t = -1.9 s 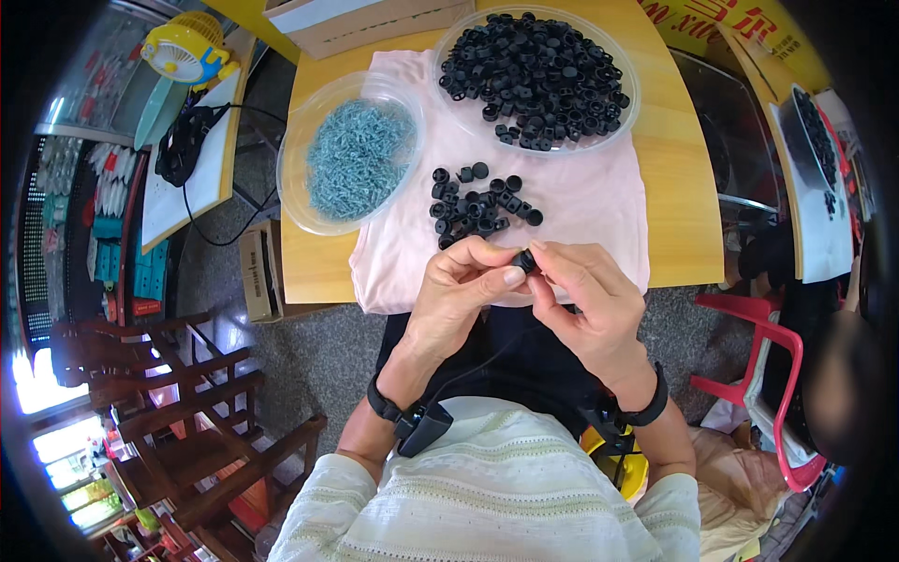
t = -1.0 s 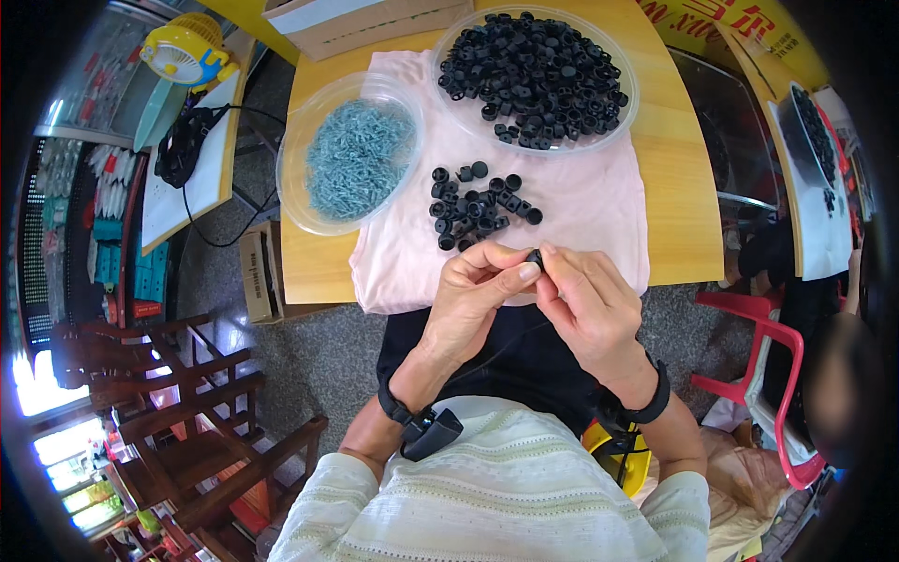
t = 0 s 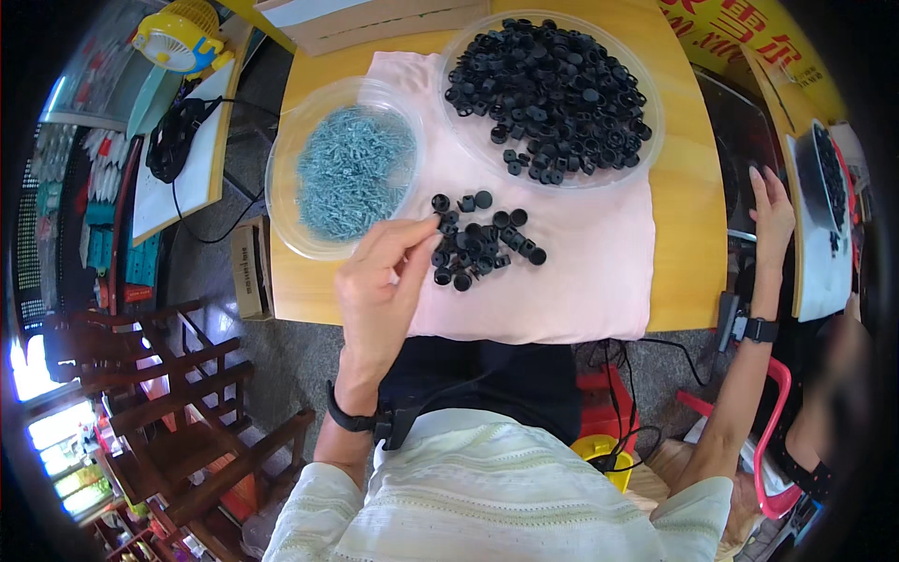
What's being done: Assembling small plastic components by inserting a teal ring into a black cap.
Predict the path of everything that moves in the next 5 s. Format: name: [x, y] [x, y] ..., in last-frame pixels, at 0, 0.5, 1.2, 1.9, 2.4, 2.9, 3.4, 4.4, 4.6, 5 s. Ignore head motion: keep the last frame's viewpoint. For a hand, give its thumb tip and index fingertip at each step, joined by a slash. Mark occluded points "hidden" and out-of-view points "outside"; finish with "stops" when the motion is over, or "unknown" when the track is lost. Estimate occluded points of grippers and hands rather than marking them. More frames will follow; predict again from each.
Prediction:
black hollow cap: [466, 204] [456, 206] [440, 211] [437, 264] [423, 257] [419, 265] stops
black plastic plug: hidden hidden hidden [476, 279] [525, 281] [537, 289] [514, 298] [503, 300] [509, 307] [510, 301]
left hand: [431, 242]/[429, 220] [459, 220]/[470, 196] [441, 222]/[438, 193] [433, 273]/[435, 249] [420, 270]/[414, 248] [498, 312]/[501, 280] [495, 311]/[503, 287] [488, 305]/[500, 270] [491, 304]/[498, 269] [488, 302]/[499, 284]
right hand: [755, 174]/[763, 168] [697, 235]/[704, 206] [504, 246]/[502, 218] [481, 293]/[483, 267] [538, 289]/[519, 269] [559, 294]/[531, 283] [524, 317]/[521, 286] [522, 315]/[515, 291] [523, 318]/[513, 296] [524, 312]/[520, 289]

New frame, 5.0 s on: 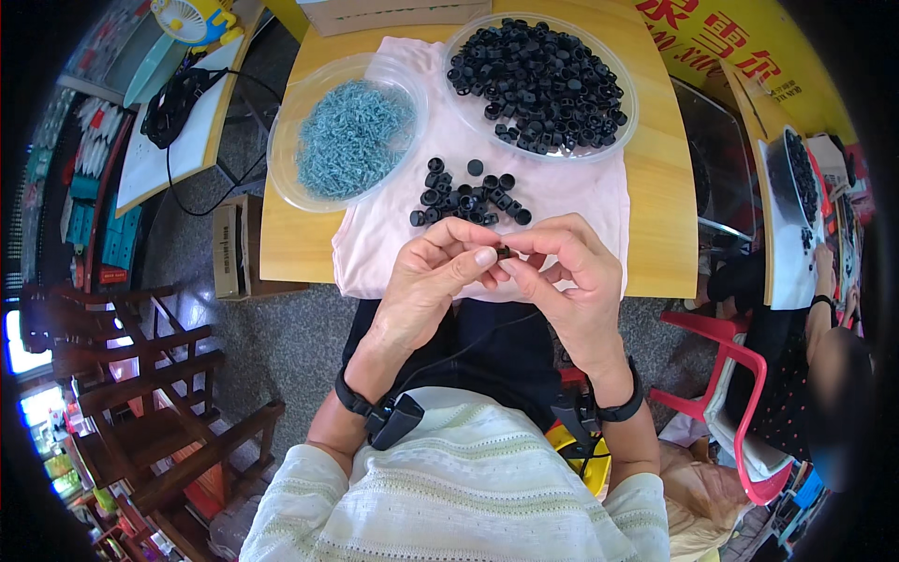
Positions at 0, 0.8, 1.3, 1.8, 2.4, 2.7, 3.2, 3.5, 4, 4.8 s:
black plastic plug: [503, 253] [548, 232] [548, 236] [546, 228] [559, 218] [553, 231] [543, 237] [529, 260] [514, 257] [484, 253]
small teal ring: hidden hidden hidden hidden [516, 226] [541, 233] [537, 237] [522, 262] [503, 258] [476, 251]
left hand: [482, 253]/[492, 239] [417, 186]/[419, 174] [409, 150]/[409, 142] [383, 137]/[382, 133] [496, 229]/[503, 209] [526, 239]/[534, 225] [516, 246]/[526, 228] [501, 270]/[512, 256] [491, 266]/[492, 244] [462, 253]/[466, 241]
right hand: [515, 264]/[513, 238] [549, 247]/[552, 230] [551, 249]/[553, 230] [549, 241]/[549, 224] [568, 231]/[564, 216] [565, 244]/[557, 224] [548, 250]/[545, 228] [535, 275]/[533, 253] [524, 271]/[518, 250] [495, 267]/[502, 251]

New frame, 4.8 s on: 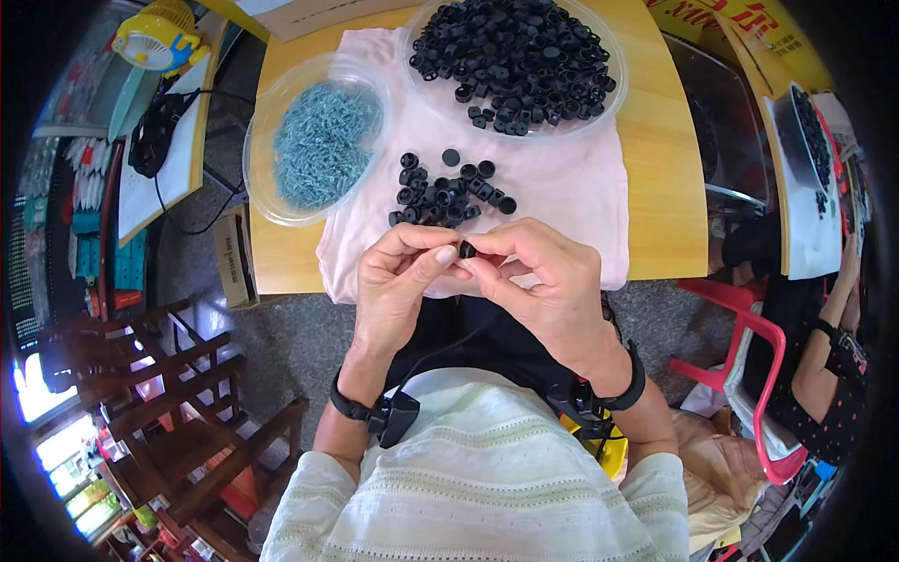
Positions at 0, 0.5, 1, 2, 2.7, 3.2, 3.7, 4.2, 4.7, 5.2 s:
black hollow cap: [396, 219] [396, 219] [400, 220] [460, 233] [456, 244] [461, 245] [467, 246] [468, 249] [475, 246] [479, 243]
black plastic plug: [466, 250] [484, 245] [478, 252] [502, 241] [478, 248] [479, 248] [480, 249] [479, 249] [484, 247] [489, 243]
small teal ring: [458, 249] [473, 246] [471, 251] [493, 243] hidden hidden hidden hidden hidden hidden
left hand: [444, 252]/[447, 238] [439, 243]/[447, 222] [399, 235]/[391, 209] [452, 246]/[454, 211] [443, 254]/[444, 226] [452, 258]/[449, 227] [458, 260]/[453, 227] [459, 263]/[458, 231] [466, 260]/[467, 231] [470, 256]/[473, 230]
right hand: [479, 264]/[483, 247] [494, 261]/[493, 240] [489, 265]/[484, 243] [512, 258]/[511, 231] [485, 264]/[490, 243] [486, 260]/[503, 252] [491, 261]/[505, 254] [497, 263]/[496, 240] [502, 260]/[497, 235] [505, 254]/[502, 230]

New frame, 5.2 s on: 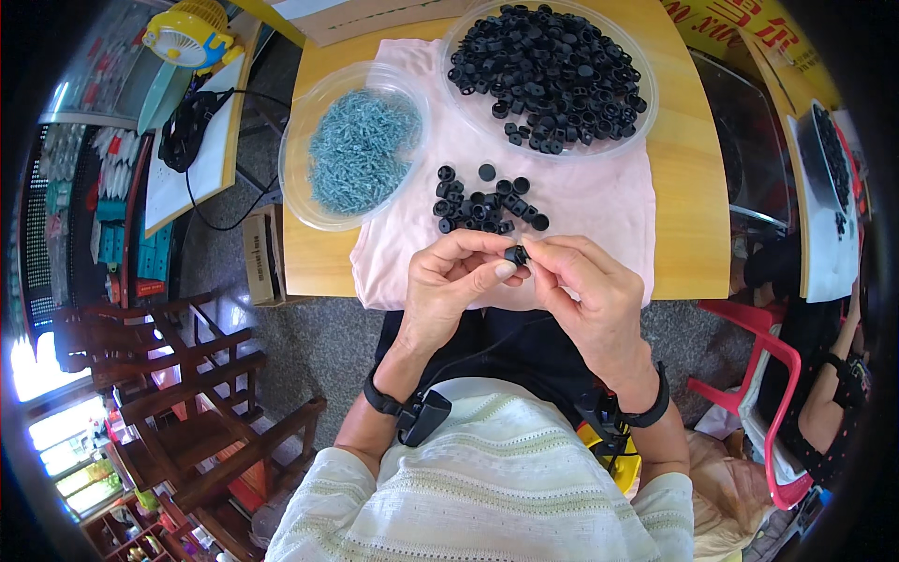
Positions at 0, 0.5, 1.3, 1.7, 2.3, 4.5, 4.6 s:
black hollow cap: [513, 256] [518, 254] [520, 257] [575, 222] hidden hidden hidden
black plastic plug: [521, 256] [525, 254] [562, 234] [581, 223] hidden hidden hidden
left hand: [502, 268]/[506, 243] [511, 266]/[510, 244] [512, 267]/[506, 260] [529, 235]/[540, 218] [469, 150]/[476, 134] [469, 262]/[491, 260] [469, 261]/[491, 260]
right hand: [537, 268]/[535, 244] [539, 267]/[535, 240] [537, 275]/[537, 240] [580, 241]/[592, 211] [736, 139]/[739, 124] [506, 282]/[511, 262] [506, 282]/[511, 262]

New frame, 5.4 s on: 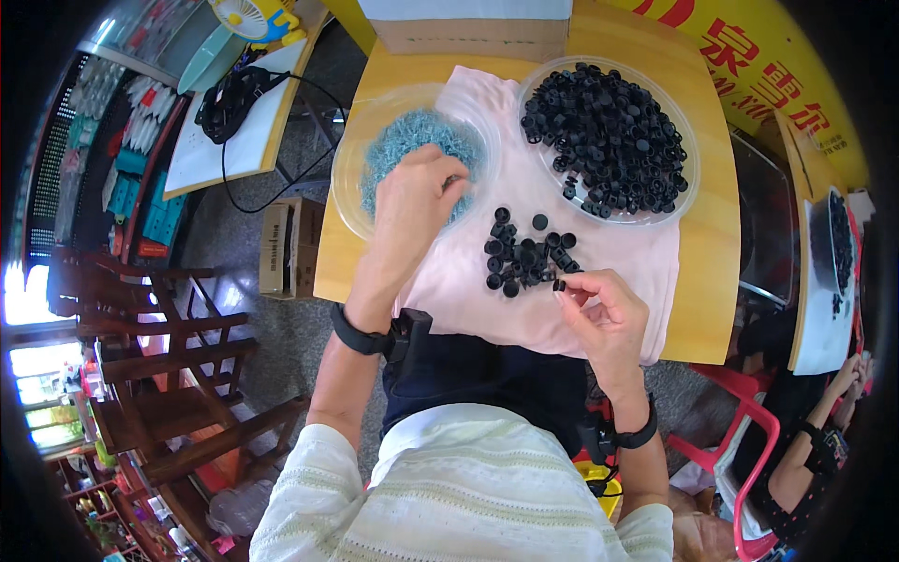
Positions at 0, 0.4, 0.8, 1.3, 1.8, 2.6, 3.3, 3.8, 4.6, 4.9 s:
black plastic plug: [559, 285] [561, 284] [555, 287] [562, 281] [574, 292] [562, 300] [597, 281] [607, 281] [580, 318] [581, 320]
small teal ring: hidden hidden [448, 163] [525, 265] [561, 295] [555, 301] [590, 280] [598, 279] [571, 316] [571, 318]
black hollow cap: [567, 240] [567, 240] [567, 240] [567, 240] [567, 240] [567, 240] [566, 243] [568, 227] [557, 306] [549, 309]
left hand: [461, 184]/[462, 170] [464, 173]/[464, 163] [438, 166]/[442, 159] [502, 260]/[505, 247] [545, 304]/[540, 285] [543, 309]/[549, 295] [560, 245]/[556, 234] [552, 229]/[552, 226] [540, 310]/[540, 279] [537, 323]/[546, 293]
right hand: [562, 299]/[568, 284] [564, 298]/[569, 283] [557, 302]/[562, 286] [574, 293]/[563, 272] [585, 305]/[576, 281] [568, 313]/[565, 297] [604, 294]/[600, 276] [613, 295]/[609, 277] [585, 335]/[585, 303] [587, 336]/[585, 302]

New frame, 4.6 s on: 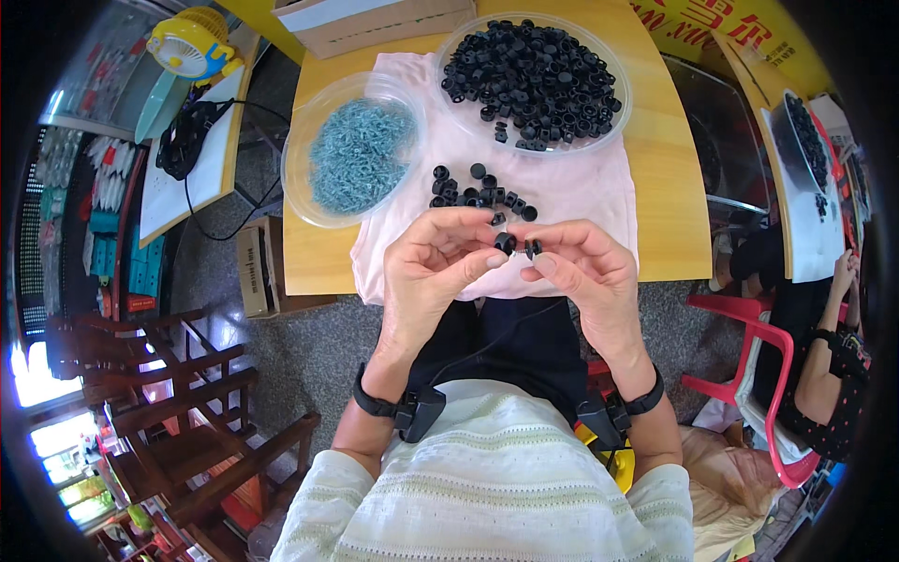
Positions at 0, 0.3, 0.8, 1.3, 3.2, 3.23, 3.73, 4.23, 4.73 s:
black plastic plug: [532, 249] [534, 250] [512, 245] [509, 246] [505, 244] [504, 244] [509, 245] [511, 243] [516, 239]
small teal ring: [523, 249] [522, 250] [500, 245] hidden hidden hidden hidden hidden hidden
black hollow cap: [506, 243] [500, 249] [482, 244] [490, 244] [497, 241] [497, 241] [503, 243] [504, 243] [510, 237]
left hand: [492, 252]/[486, 223] [494, 267]/[495, 235] [464, 253]/[469, 228] [474, 255]/[472, 228] [475, 250]/[481, 226] [476, 251]/[481, 226] [489, 254]/[491, 229] [490, 253]/[495, 229] [499, 251]/[501, 228]
right hand: [542, 264]/[534, 234] [543, 265]/[533, 232] [524, 261]/[518, 234] [521, 261]/[519, 234] [518, 258]/[524, 237] [517, 259]/[523, 237] [530, 262]/[522, 235] [533, 259]/[523, 232] [538, 255]/[528, 226]

